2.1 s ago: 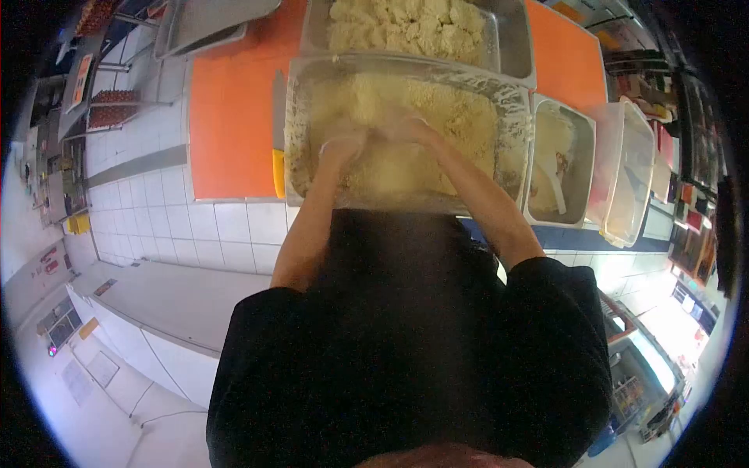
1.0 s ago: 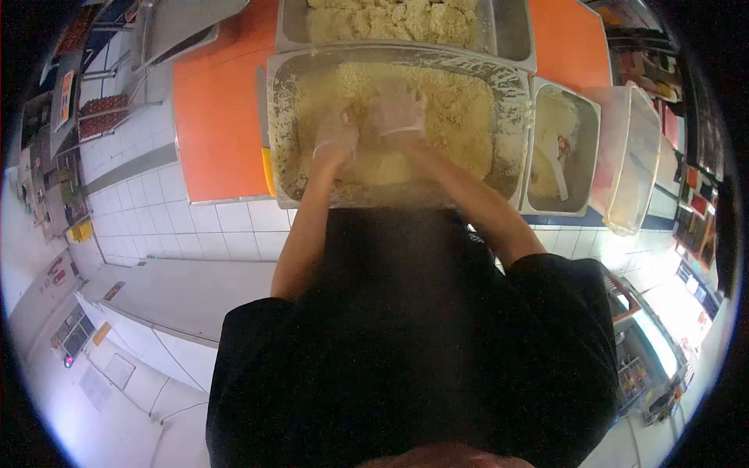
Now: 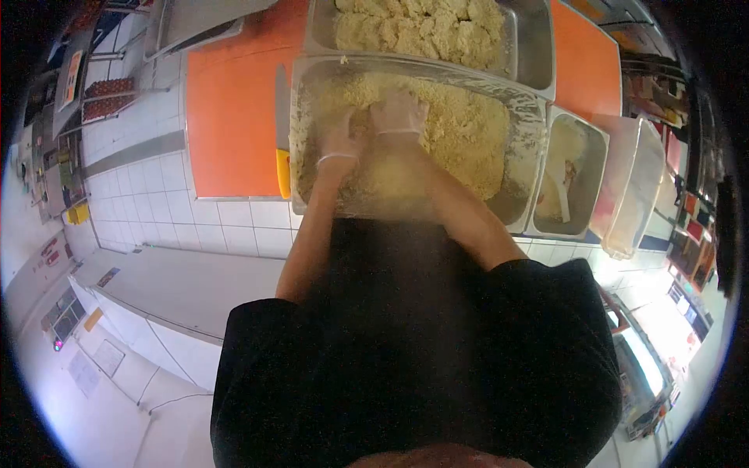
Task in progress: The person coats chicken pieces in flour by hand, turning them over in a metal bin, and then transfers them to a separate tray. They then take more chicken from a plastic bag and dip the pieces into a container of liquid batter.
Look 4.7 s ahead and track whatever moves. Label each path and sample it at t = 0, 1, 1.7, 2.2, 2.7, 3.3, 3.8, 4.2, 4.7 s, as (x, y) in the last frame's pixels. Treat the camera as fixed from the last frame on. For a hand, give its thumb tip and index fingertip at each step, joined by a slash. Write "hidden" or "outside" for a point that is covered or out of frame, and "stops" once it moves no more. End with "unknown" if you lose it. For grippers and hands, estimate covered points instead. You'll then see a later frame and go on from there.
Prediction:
flour-coated chicken piece: hidden (409, 157) (413, 138) (477, 85) (493, 48) (498, 51) stops
left hand: (360, 129)/(353, 112) (397, 141)/(393, 129) (389, 131)/(393, 107) (384, 131)/(368, 112) (404, 132)/(387, 110) (382, 135)/(361, 110) (382, 149)/(377, 121) (410, 177)/(406, 149) (473, 201)/(484, 179)
right hand: (378, 103)/(391, 90) (415, 144)/(413, 132) (417, 118)/(416, 121) (495, 86)/(486, 89) (504, 39)/(501, 37) (474, 110)/(472, 92) (420, 152)/(423, 127) (533, 172)/(533, 152) (558, 188)/(557, 186)

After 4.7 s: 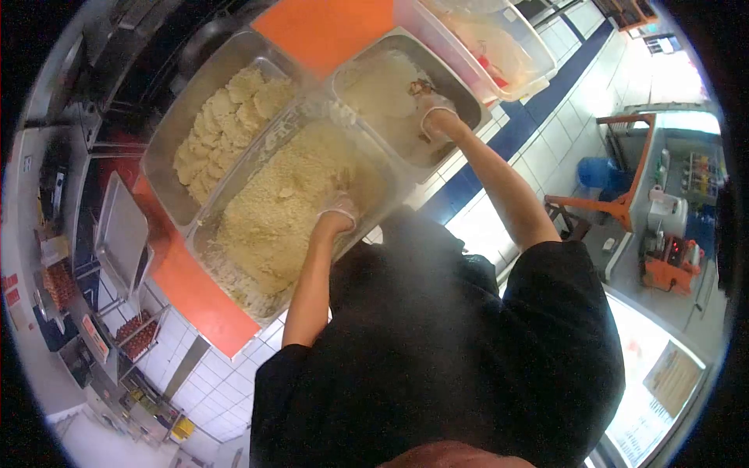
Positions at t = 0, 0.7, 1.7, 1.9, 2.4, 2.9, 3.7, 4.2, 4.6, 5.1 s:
white plastic slotted fork: (412, 122) (423, 95) (386, 99) (383, 93) (347, 140) (380, 96) (384, 103) (386, 102) (331, 154) (360, 137)
battered chicken piece: hidden hidden (357, 99) (354, 89) (306, 145) (316, 204) stops
battered chicken piece: hidden hidden hidden hidden hidden hidden (355, 107) (357, 98) (295, 163) (296, 208)
left hand: (360, 209)/(356, 184) (368, 193)/(361, 167) (375, 185)/(358, 166) (370, 185)/(357, 164) (299, 228)/(284, 218) (297, 238)/(278, 237) (298, 235)/(290, 242) (296, 234)/(278, 237) stops
right hand: (425, 112)/(425, 110) (444, 101)/(443, 98) (412, 110)/(409, 102) (408, 101)/(405, 99) (399, 152)/(385, 135) (415, 118)/(413, 110) (416, 117)/(405, 109) (423, 113)/(406, 113) (366, 159)/(352, 154) (416, 152)/(409, 141)

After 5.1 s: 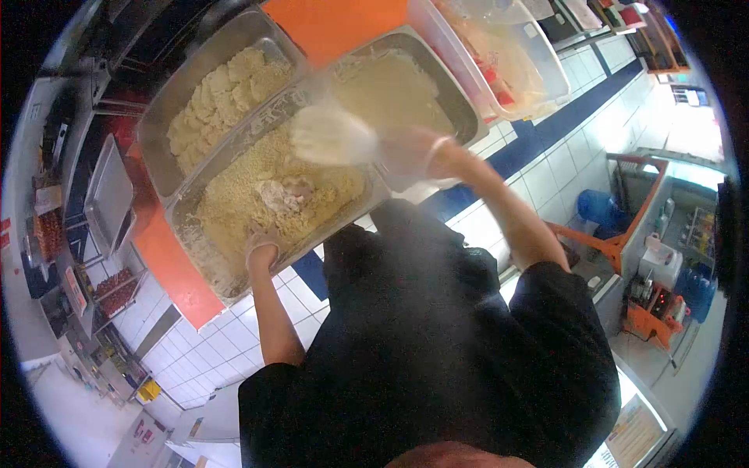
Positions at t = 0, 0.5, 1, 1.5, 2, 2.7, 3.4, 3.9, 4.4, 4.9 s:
white plastic slotted fork: (337, 137) (419, 134) (402, 135) (401, 106) (286, 157) (399, 129) (422, 125) stops
battered chicken piece: hidden hidden hidden (371, 105) (274, 191) (264, 188) (264, 188) (279, 188) (244, 182) (244, 182)
left hand: (274, 223)/(256, 218) (273, 221)/(255, 220) (274, 221)/(264, 223) (270, 223)/(256, 221) (269, 234)/(268, 235) (253, 224)/(244, 216) (250, 240)/(254, 230) (257, 190)/(253, 187) (235, 213)/(230, 205) (245, 234)/(247, 222)
right hand: (392, 161)/(387, 148) (447, 135)/(451, 137) (424, 132)/(423, 124) (422, 126)/(411, 121) (314, 173)/(316, 164) (368, 148)/(373, 142) (264, 240)/(269, 230) (284, 178)/(299, 174) (280, 174)/(278, 162) (257, 230)/(254, 223)

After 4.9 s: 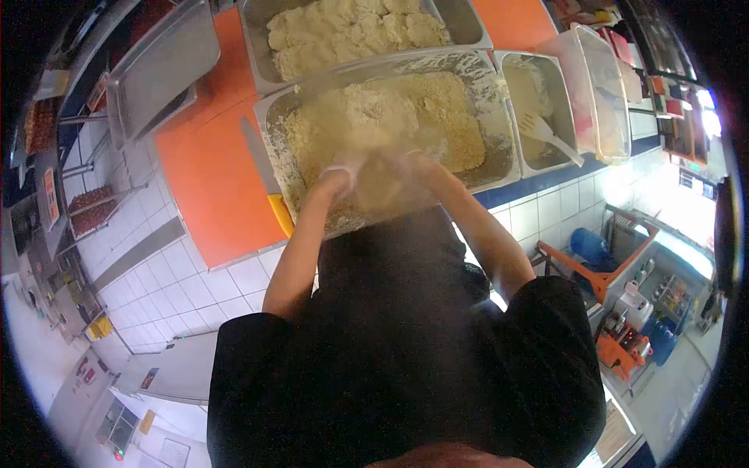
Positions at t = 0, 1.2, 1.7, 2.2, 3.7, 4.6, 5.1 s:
battered chicken piece: (374, 109) (344, 116) (342, 127) (332, 120) hidden hidden hidden
left hand: (361, 162)/(359, 152) (330, 132)/(322, 123) (355, 194)/(352, 184) (329, 138)/(317, 131) (337, 158)/(323, 144) (344, 177)/(330, 165) (347, 132)/(331, 113)
right hand: (388, 163)/(381, 154) (392, 134)/(390, 120) (369, 182)/(366, 170) (344, 130)/(345, 117) (343, 133)/(345, 119) (333, 133)/(335, 119) (355, 139)/(349, 117)

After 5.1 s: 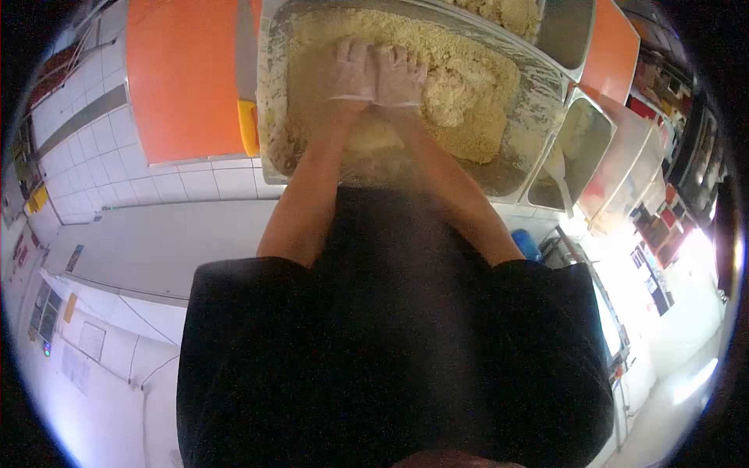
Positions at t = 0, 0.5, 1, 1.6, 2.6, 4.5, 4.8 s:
battered chicken piece: hidden hidden hidden (375, 90) (372, 55) outside outside
left hand: (369, 65)/(362, 36) (362, 61)/(352, 47) (360, 65)/(357, 42) (345, 102)/(343, 69) (357, 73)/(349, 57) (343, 73)/(349, 48) (434, 103)/(429, 70)
right hand: (372, 74)/(379, 45) (368, 76)/(379, 52) (386, 77)/(400, 59) (398, 98)/(403, 77) (373, 66)/(371, 36) outside (510, 79)/(507, 71)

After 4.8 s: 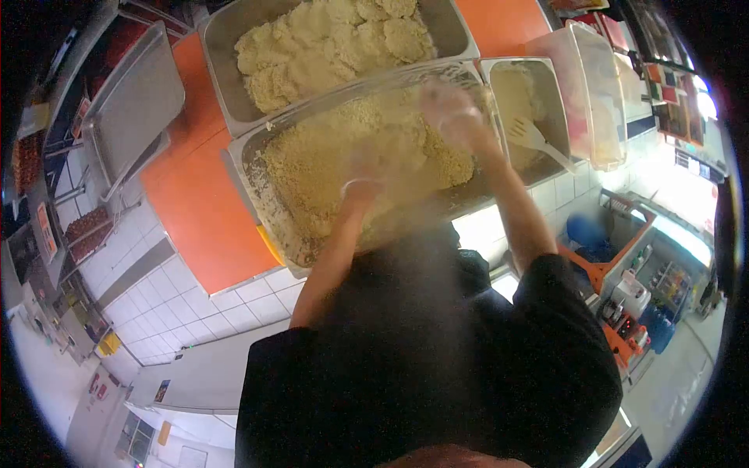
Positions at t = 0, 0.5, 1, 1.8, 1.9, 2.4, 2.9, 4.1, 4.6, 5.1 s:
battered chicken piece: hidden (406, 157) (337, 182) (313, 169) (318, 164) (316, 170) (314, 177) hidden hidden hidden
left hand: (392, 158)/(375, 136) (381, 167)/(363, 151) (301, 192)/(290, 185) (310, 172)/(294, 163) (311, 171)/(297, 162) (329, 178)/(315, 173) (333, 220)/(327, 210) (318, 158)/(313, 163) (324, 153)/(321, 162) (322, 155)/(324, 167)
right hand: (422, 101)/(419, 96) (410, 163)/(411, 156) (353, 182)/(343, 164) (323, 162)/(313, 151) (329, 164)/(324, 159) (327, 165)/(332, 158) (354, 194)/(354, 184) (320, 158)/(324, 150) (333, 161)/(333, 154) (326, 164)/(325, 147)

